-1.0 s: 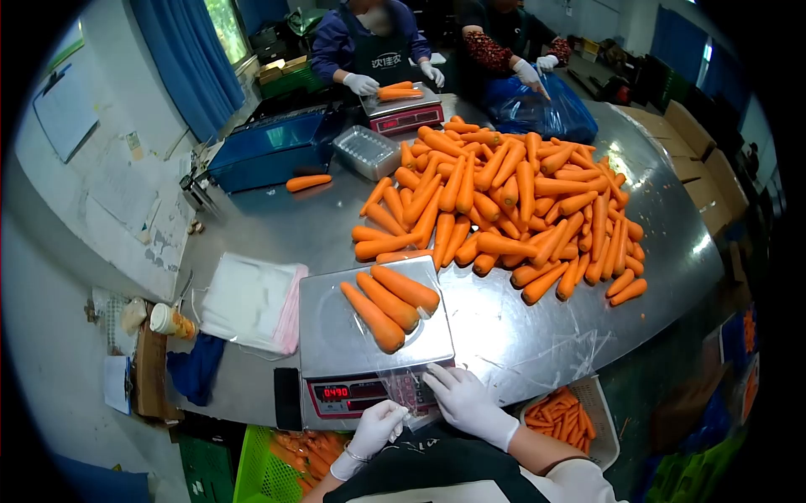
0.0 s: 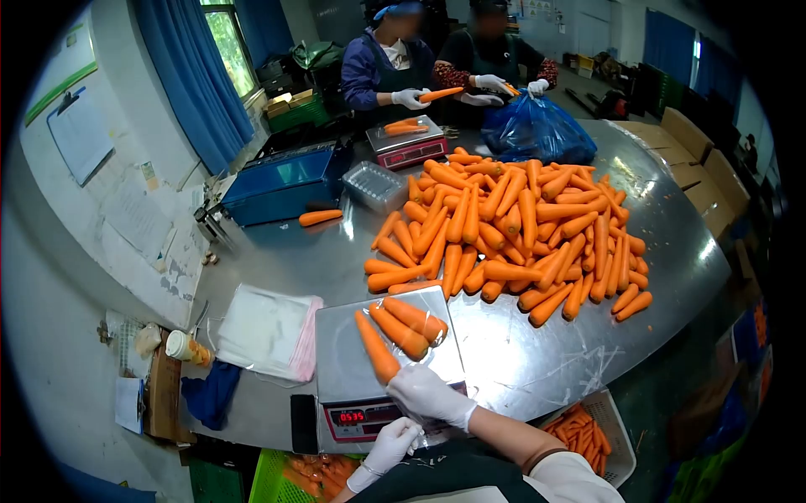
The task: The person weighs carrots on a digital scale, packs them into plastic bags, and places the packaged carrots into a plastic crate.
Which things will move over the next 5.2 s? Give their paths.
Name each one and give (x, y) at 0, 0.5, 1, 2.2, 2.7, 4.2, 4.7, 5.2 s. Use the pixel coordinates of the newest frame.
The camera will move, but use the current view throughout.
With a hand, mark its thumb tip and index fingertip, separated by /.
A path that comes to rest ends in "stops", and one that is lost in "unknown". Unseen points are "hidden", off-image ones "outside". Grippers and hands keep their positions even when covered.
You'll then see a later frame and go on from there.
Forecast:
clear plastic bag with three carrots: (399, 342) (393, 347) (388, 348) (388, 350) (391, 352) (394, 352) (399, 368) (389, 374)
left hand: (418, 426)/(419, 434) (412, 430)/(413, 439) (408, 431)/(409, 439) (394, 443)/(394, 447) (401, 443)/(401, 448) (363, 394)/(370, 398) (360, 402)/(373, 412) (369, 409)/(380, 415)
right hand: (393, 392)/(400, 389) (420, 378)/(424, 372) (420, 374)/(425, 372) (403, 456)/(408, 445) (429, 444)/(428, 441) (451, 348)/(445, 349) (450, 355)/(458, 364) (401, 400)/(393, 374)

